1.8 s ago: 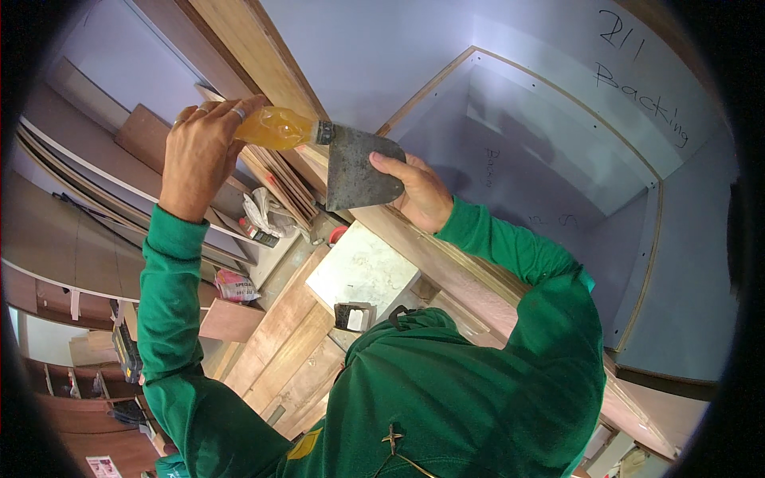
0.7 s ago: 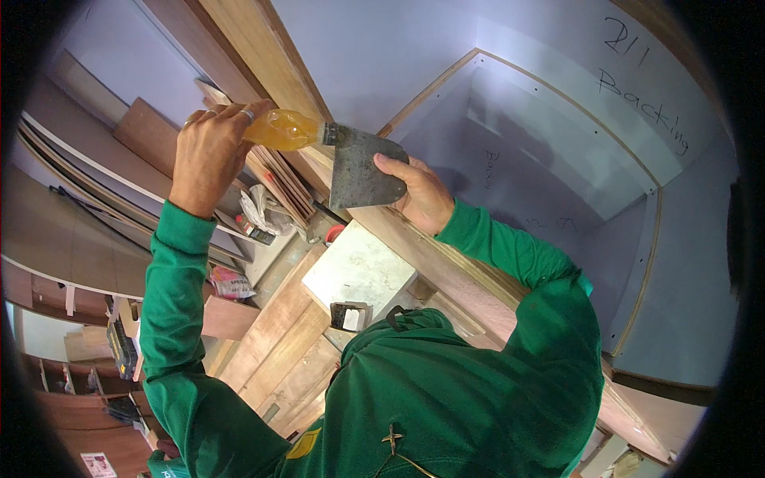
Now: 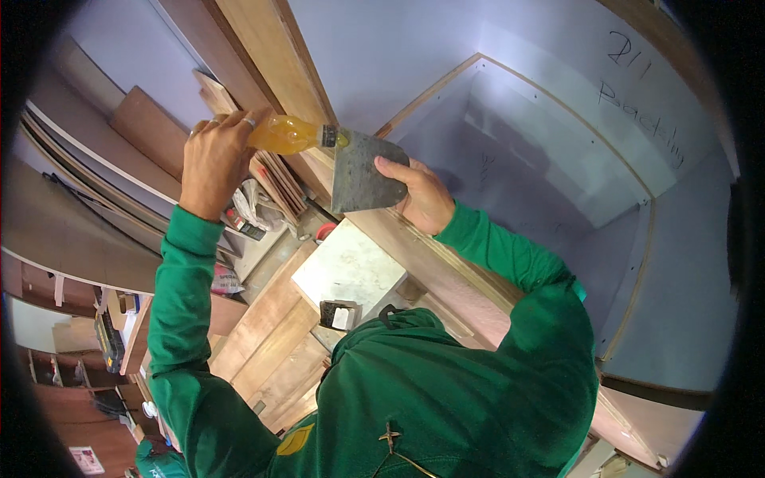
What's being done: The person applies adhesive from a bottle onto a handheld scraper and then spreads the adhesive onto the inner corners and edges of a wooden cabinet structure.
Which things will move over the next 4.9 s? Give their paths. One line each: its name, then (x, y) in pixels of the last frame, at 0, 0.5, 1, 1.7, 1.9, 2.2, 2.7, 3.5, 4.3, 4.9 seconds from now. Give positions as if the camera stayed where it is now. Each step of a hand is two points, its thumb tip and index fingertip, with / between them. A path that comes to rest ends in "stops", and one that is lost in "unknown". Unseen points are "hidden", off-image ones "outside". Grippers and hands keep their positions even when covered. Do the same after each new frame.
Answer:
plastic bottle of yellow adhesive: (281, 134) (275, 228) (269, 267) (272, 277) (272, 281) (274, 283) (274, 288) (280, 287) stops
gray metal scraper: (366, 172) (427, 108) (425, 119) (414, 113) (419, 112) (417, 114) (431, 106) (434, 99) (443, 89) (446, 92)
left hand: (254, 147)/(270, 110) (287, 240)/(277, 216) (279, 279)/(268, 253) (284, 288)/(273, 265) (285, 292)/(274, 269) (287, 294)/(275, 271) (286, 297)/(276, 276) (291, 297)/(280, 274) stops
right hand: (379, 161)/(362, 158) (448, 118)/(430, 107) (448, 129)/(421, 126) (436, 113)/(414, 114) (438, 112)/(418, 113) (436, 115)/(418, 118) (450, 110)/(430, 111) (455, 103)/(435, 102) (463, 96)/(443, 94) (465, 94)/(445, 94)

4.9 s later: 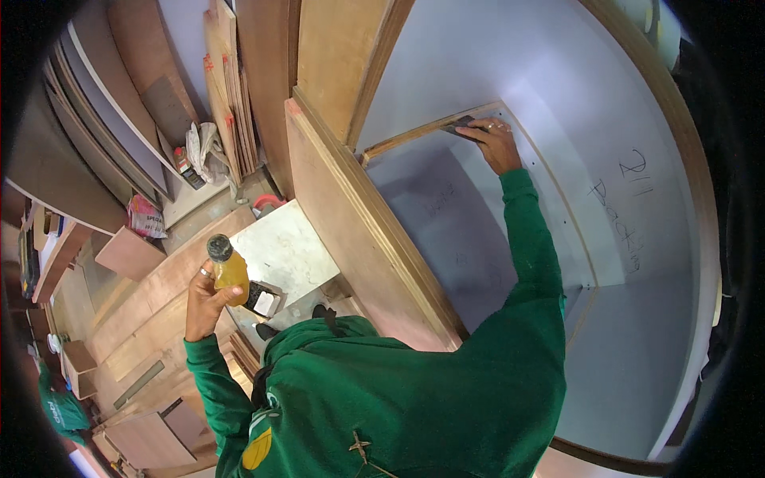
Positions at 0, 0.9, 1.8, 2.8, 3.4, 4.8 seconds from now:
plastic bottle of yellow adhesive: (228, 271) (228, 279) (249, 204) (206, 164) (223, 112) (218, 100)
gray metal scraper: (460, 125) (426, 132) (442, 182) (281, 235) (295, 209) (295, 211)
left hand: (242, 289)/(233, 258) (240, 294)/(231, 265) (247, 237)/(244, 182) (168, 140)/(227, 123) (174, 97)/(249, 65) (160, 90)/(239, 60)
right hand: (477, 136)/(459, 128) (447, 150)/(424, 140) (463, 180)/(452, 167) (303, 241)/(302, 212) (316, 213)/(308, 175) (317, 215)/(331, 153)

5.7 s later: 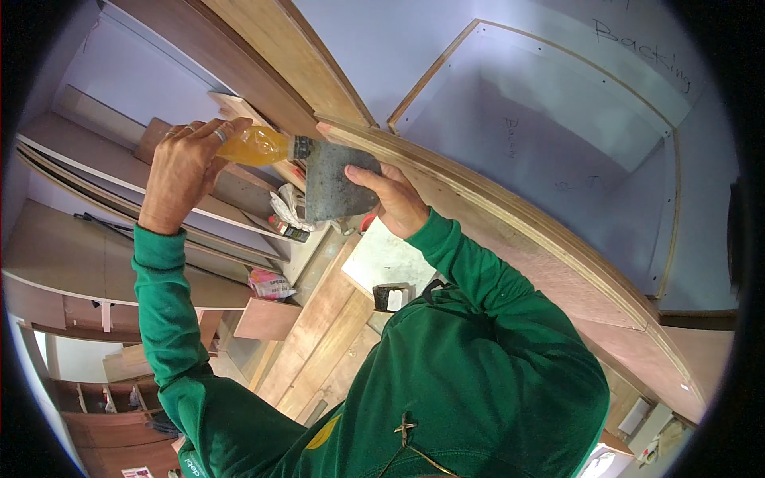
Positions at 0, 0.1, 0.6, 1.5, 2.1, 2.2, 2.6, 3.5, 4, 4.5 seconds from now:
plastic bottle of yellow adhesive: (251, 145) (251, 146) (255, 154) (330, 239) (333, 258) (336, 253) (346, 248) (347, 262) (349, 261) (353, 254)
gray metal scraper: (339, 180) (340, 181) (343, 185) (471, 46) (472, 54) (473, 50) (464, 51) (464, 44) (476, 41) (476, 40)
left hand: (218, 158)/(246, 119) (220, 158)/(247, 120) (230, 166)/(251, 129) (336, 248)/(318, 228) (341, 264)/(322, 248) (344, 259)/(325, 243) (353, 256)/(334, 240) (356, 269)/(336, 254) (358, 268)/(338, 253) (367, 265)/(353, 252)
right hand: (351, 172)/(340, 146) (352, 172)/(341, 151) (352, 178)/(351, 152) (477, 52)/(471, 45) (490, 61)/(470, 58) (491, 56)/(471, 54) (479, 49)/(464, 52) (480, 40)/(466, 44) (493, 44)/(476, 43) (470, 55)/(456, 54)

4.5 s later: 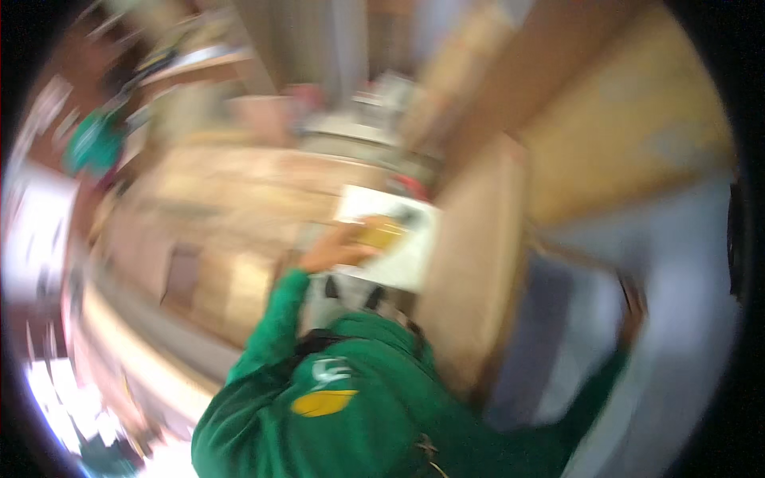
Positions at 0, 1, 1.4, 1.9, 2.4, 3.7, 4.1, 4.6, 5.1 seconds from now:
plastic bottle of yellow adhesive: (380, 232) (372, 238) (375, 237) (420, 241) (462, 247) (613, 239) (608, 217) (606, 211) (614, 207)
gray metal scraper: (625, 290) hidden hidden hidden hidden (563, 306) (558, 298) (558, 296) (557, 289)
left hand: (376, 256)/(381, 227) (378, 256)/(383, 217) (381, 256)/(385, 218) (422, 267)/(430, 220) (458, 282)/(466, 231) (604, 208)/(643, 224) (594, 179)/(639, 206) (592, 183)/(632, 192) (603, 174)/(646, 194)
right hand: (611, 285)/(610, 269) (614, 292)/(624, 283) (614, 304)/(623, 296) (617, 305)/(625, 297) (614, 279)/(615, 266) (579, 322)/(571, 300) (573, 314)/(565, 289) (573, 313)/(569, 287) (574, 308)/(567, 279)

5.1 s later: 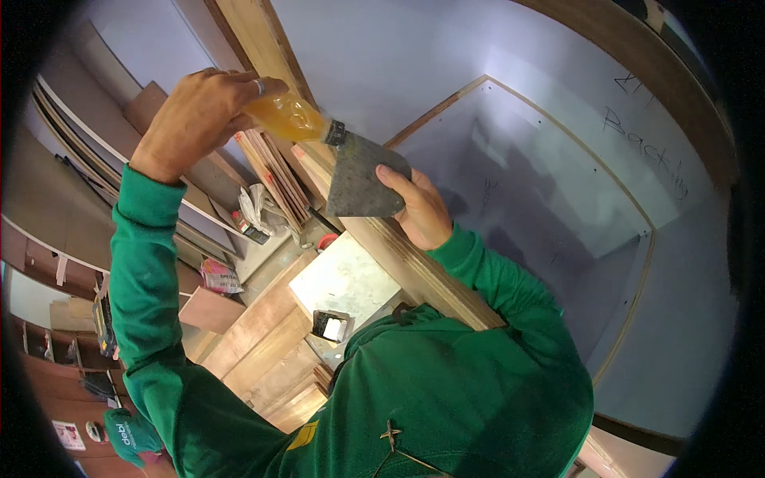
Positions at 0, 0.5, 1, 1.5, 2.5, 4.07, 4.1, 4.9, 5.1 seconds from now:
plastic bottle of yellow adhesive: (285, 115) (286, 110) (283, 115) (283, 123) (294, 136) (275, 266) (275, 268) (275, 281) (273, 286)
gray metal scraper: (363, 177) (365, 172) (364, 177) (364, 181) (369, 181) (486, 91) (486, 92) (485, 85) (489, 85)
left hand: (255, 120)/(283, 83) (261, 112)/(283, 79) (257, 119)/(278, 84) (261, 127)/(279, 95) (267, 141)/(288, 109) (280, 275)/(268, 255) (280, 277)/(268, 257) (281, 289)/(268, 270) (280, 293)/(268, 274)
right hand: (384, 168)/(367, 164) (386, 163)/(367, 157) (387, 167)/(367, 162) (385, 172)/(368, 167) (385, 171)/(370, 168) (498, 94)/(485, 91) (500, 93)/(486, 92) (501, 93)/(486, 89) (506, 91)/(491, 87)

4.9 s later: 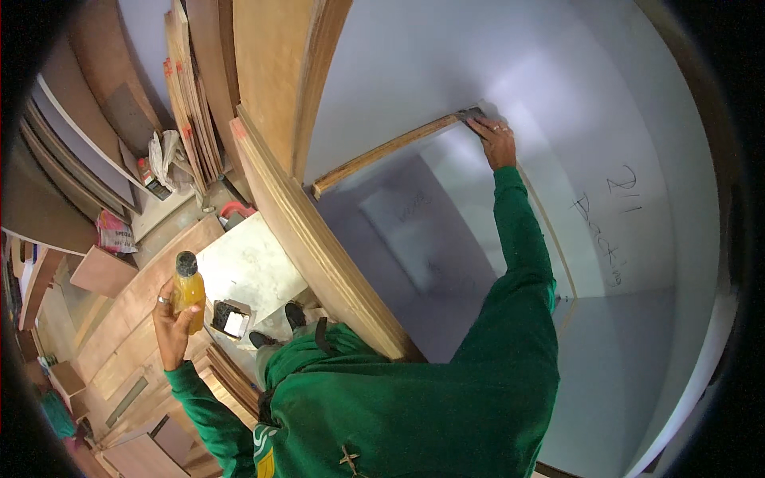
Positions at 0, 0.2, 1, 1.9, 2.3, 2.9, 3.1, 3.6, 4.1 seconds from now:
plastic bottle of yellow adhesive: (188, 294) (186, 299) (186, 306) (239, 276) (234, 307) (148, 274) (123, 264) (149, 241) (127, 235)
gray metal scraper: (473, 117) (478, 119) (476, 121) (481, 177) (411, 266) (310, 317) (304, 313) (288, 297) (267, 273)
left hand: (196, 306)/(180, 277) (195, 311)/(180, 282) (194, 317)/(177, 289) (237, 297)/(234, 264) (219, 322)/(221, 288) (106, 293)/(97, 241) (66, 263)/(74, 209) (83, 218)/(97, 143) (55, 176)/(96, 114)
right hand: (486, 132)/(473, 121) (492, 133)/(479, 122) (487, 138)/(475, 125) (496, 183)/(491, 171) (429, 274)/(422, 249) (329, 332)/(328, 303) (325, 329)/(323, 300) (314, 313)/(313, 279) (294, 287)/(290, 252)

